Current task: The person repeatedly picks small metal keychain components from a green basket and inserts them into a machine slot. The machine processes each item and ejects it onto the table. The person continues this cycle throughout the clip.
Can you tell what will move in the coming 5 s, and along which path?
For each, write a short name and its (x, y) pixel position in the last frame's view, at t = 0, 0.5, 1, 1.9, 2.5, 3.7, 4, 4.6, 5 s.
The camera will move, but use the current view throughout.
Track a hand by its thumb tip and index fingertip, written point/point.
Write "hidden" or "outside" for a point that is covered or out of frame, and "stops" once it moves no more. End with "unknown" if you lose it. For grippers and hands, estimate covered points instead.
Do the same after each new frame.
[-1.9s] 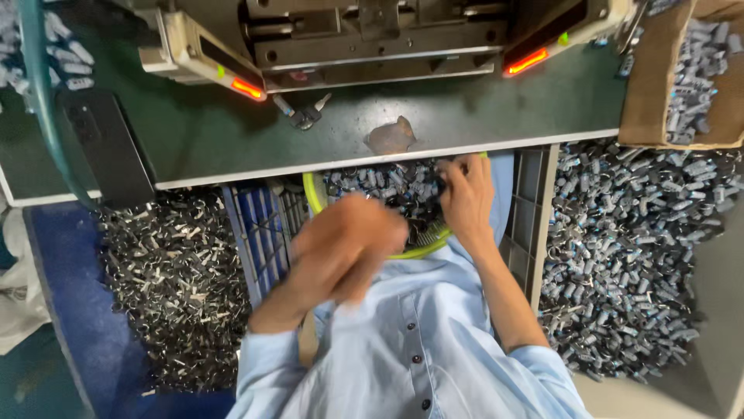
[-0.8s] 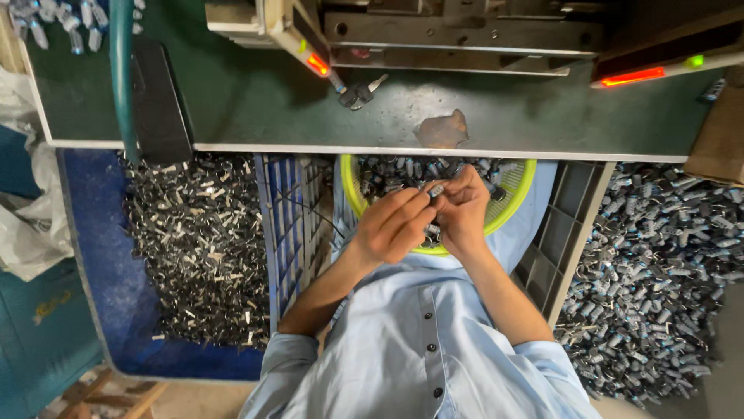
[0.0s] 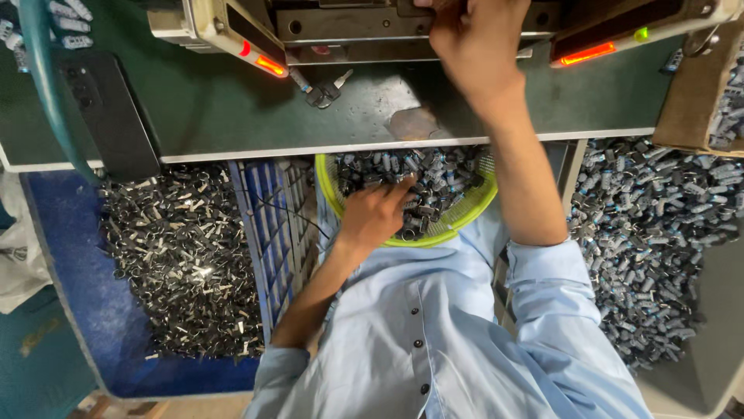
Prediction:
small grey-blue plastic component: hidden (410, 201) hidden hidden hidden (447, 14) (422, 2) (424, 6) hidden
small grey-blue plastic component: hidden hidden hidden hidden hidden hidden hidden (392, 196) (416, 183)
left hand: (409, 196)/(412, 180) (403, 202)/(398, 193) (371, 199)/(362, 190) (385, 203)/(384, 196) (398, 171)/(400, 168) (367, 207)/(377, 213) (372, 201)/(378, 211) (391, 198)/(387, 190) (353, 246)/(358, 236)
right hand: outside (421, 204)/(426, 181) (410, 201)/(409, 179) (411, 193)/(406, 183) (433, 189)/(433, 168) (466, 36)/(466, 29) (452, 22)/(431, 20) (405, 205)/(408, 197) (414, 188)/(425, 171)

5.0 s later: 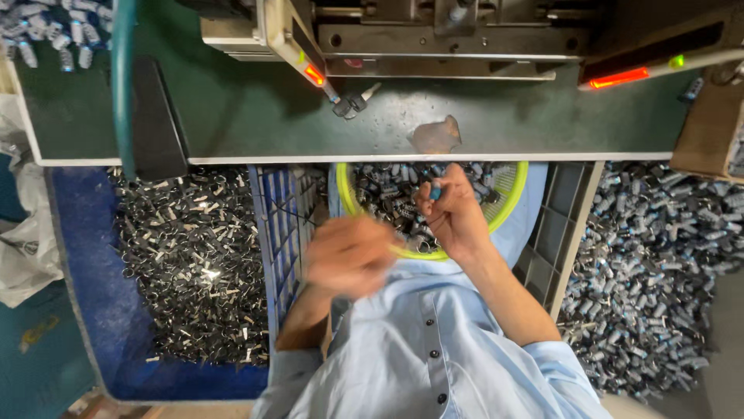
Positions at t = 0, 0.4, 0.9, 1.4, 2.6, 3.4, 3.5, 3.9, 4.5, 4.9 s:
small grey-blue plastic component: (436, 192) (478, 37) (451, 18) (451, 18) hidden hidden hidden hidden hidden hidden
small grey-blue plastic component: hidden hidden hidden hidden hidden (420, 190) (420, 191) (429, 179) outside (459, 1)
left hand: (379, 251)/(386, 242) (398, 210)/(393, 199) (411, 176)/(421, 156) (427, 193)/(429, 191) (387, 194)/(390, 189) (414, 198)/(408, 186) (402, 207)/(405, 206) (395, 229)/(394, 224) (316, 217)/(320, 205) (388, 189)/(390, 182)
right hand: (434, 197)/(446, 181) (477, 50)/(486, 45) (487, 79)/(471, 66) (447, 203)/(446, 192) (479, 3)/outside (431, 192)/(431, 190) (427, 194)/(439, 186) (428, 182)/(446, 175) outside (463, 171)/(453, 172)

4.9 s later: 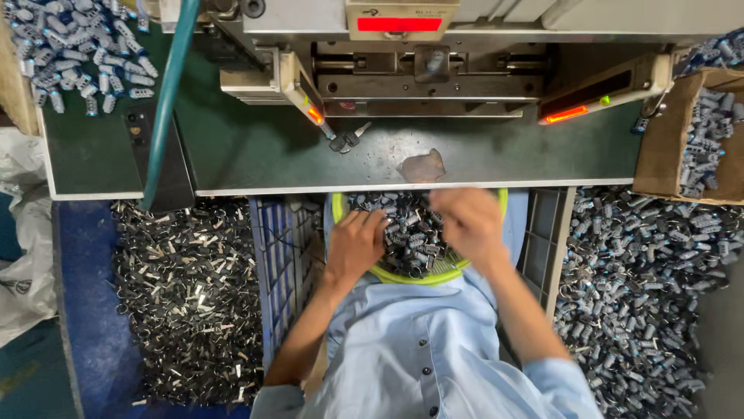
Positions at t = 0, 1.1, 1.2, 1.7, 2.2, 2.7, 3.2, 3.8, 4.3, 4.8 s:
small grey-blue plastic component: hidden (420, 223) (420, 221) (452, 94) (434, 58) (434, 58) hidden hidden hidden hidden
small grey-blue plastic component: hidden hidden hidden hidden hidden (395, 214) (430, 183) (431, 48) (422, 61) hidden
left hand: (382, 222)/(383, 215) (406, 229)/(404, 222) (408, 226)/(405, 221) (381, 222)/(391, 220) (368, 220)/(378, 224) (394, 223)/(389, 213) (307, 264)/(325, 266) (375, 223)/(380, 226) (401, 224)/(400, 220) (421, 235)/(416, 224)
right hand: (449, 203)/(440, 204) (425, 228)/(431, 216) (419, 227)/(434, 215) (463, 113)/(461, 90) (412, 198)/(407, 176) (409, 225)/(412, 220) (428, 193)/(446, 177) (462, 89)/(443, 68) (429, 209)/(439, 202) (438, 233)/(435, 224)

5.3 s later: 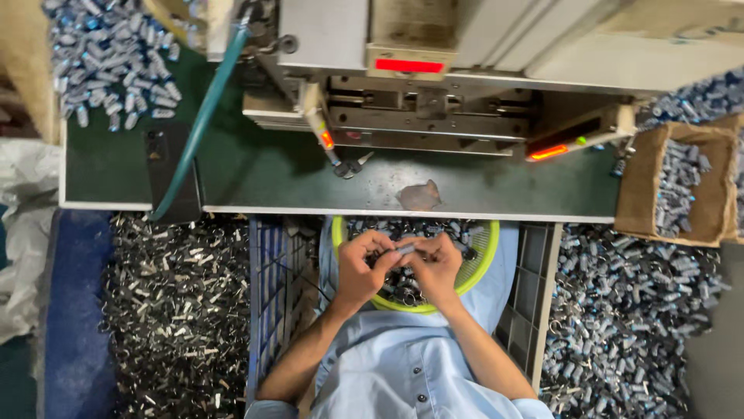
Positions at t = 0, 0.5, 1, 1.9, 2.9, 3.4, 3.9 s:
small grey-blue plastic component: (405, 249) (483, 165) (434, 103) (436, 104) hidden hidden hidden
small grey-blue plastic component: hidden hidden hidden (412, 250) (495, 140) (436, 102) (431, 107)
left hand: (397, 250)/(392, 249) (361, 253)/(362, 244) (360, 253)/(369, 264) (394, 260)/(390, 255) (394, 282)/(397, 266) (379, 256)/(382, 251) (372, 277)/(385, 267)
right hand: (405, 252)/(420, 250) (471, 177)/(493, 154) (449, 99)/(446, 98) (412, 254)/(426, 241) (474, 150)/(505, 119) (445, 107)/(442, 101) (431, 246)/(424, 245)

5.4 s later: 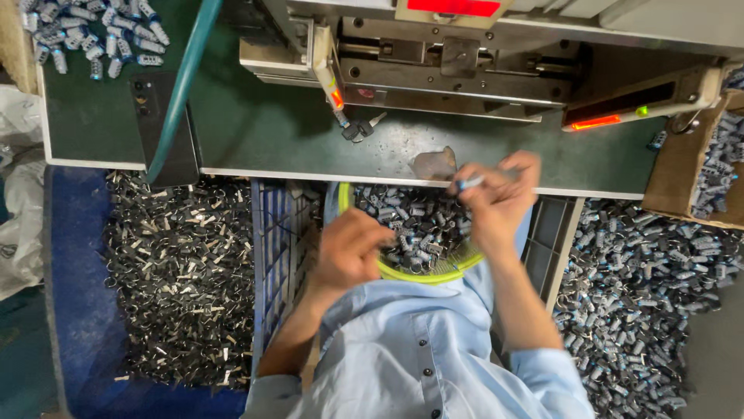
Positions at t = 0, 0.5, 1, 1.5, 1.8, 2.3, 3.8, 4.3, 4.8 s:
small grey-blue plastic component: (468, 183) (474, 53) (450, 60) (450, 60) (450, 60) hidden hidden hidden hidden
left hand: (374, 239)/(385, 231) (285, 241)/(310, 236) (426, 211)/(422, 210) (428, 227)/(433, 228) (416, 216)/(416, 208) (430, 240)/(445, 226) (387, 223)/(391, 217) (402, 219)/(402, 212) (383, 215)/(383, 209)
right hand: (463, 189)/(503, 166) (490, 50)/(483, 45) (480, 108)/(467, 89) (474, 229)/(479, 222) (433, 228)/(439, 211) (452, 249)/(449, 232) (481, 61)/(478, 39) (466, 49)/(468, 39) (468, 141)/(464, 132)

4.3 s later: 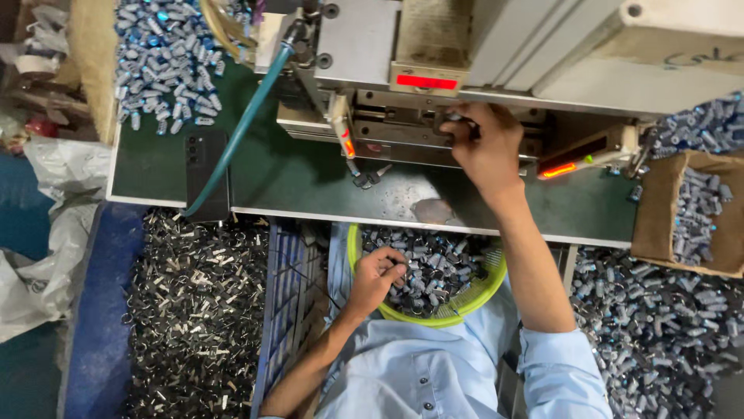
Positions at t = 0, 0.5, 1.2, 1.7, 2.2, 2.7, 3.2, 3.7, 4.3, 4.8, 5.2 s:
small grey-blue plastic component: hidden hidden (411, 277) (428, 273) (458, 259) (467, 185) (459, 110) (452, 129) (452, 129) hidden hidden
small grey-blue plastic component: hidden hidden hidden hidden hidden hidden hidden hidden (418, 265) (456, 125) (454, 126)
left hand: (406, 267)/(407, 260) (389, 262)/(388, 257) (411, 283)/(412, 276) (419, 275)/(419, 280) (416, 261)/(422, 269) (408, 270)/(406, 259) (412, 252)/(406, 249) (404, 258)/(405, 259) (410, 268)/(412, 260) (400, 268)/(401, 260) (395, 258)/(395, 252)
right hand: (457, 121)/(458, 113) (460, 192)/(455, 184) (423, 276)/(422, 274) (427, 274)/(438, 265) (454, 259)/(477, 259) (474, 172)/(497, 170) (476, 110)/(473, 109) (410, 280)/(413, 258) (425, 265)/(425, 256) (475, 136)/(476, 128) (467, 194)/(456, 183)

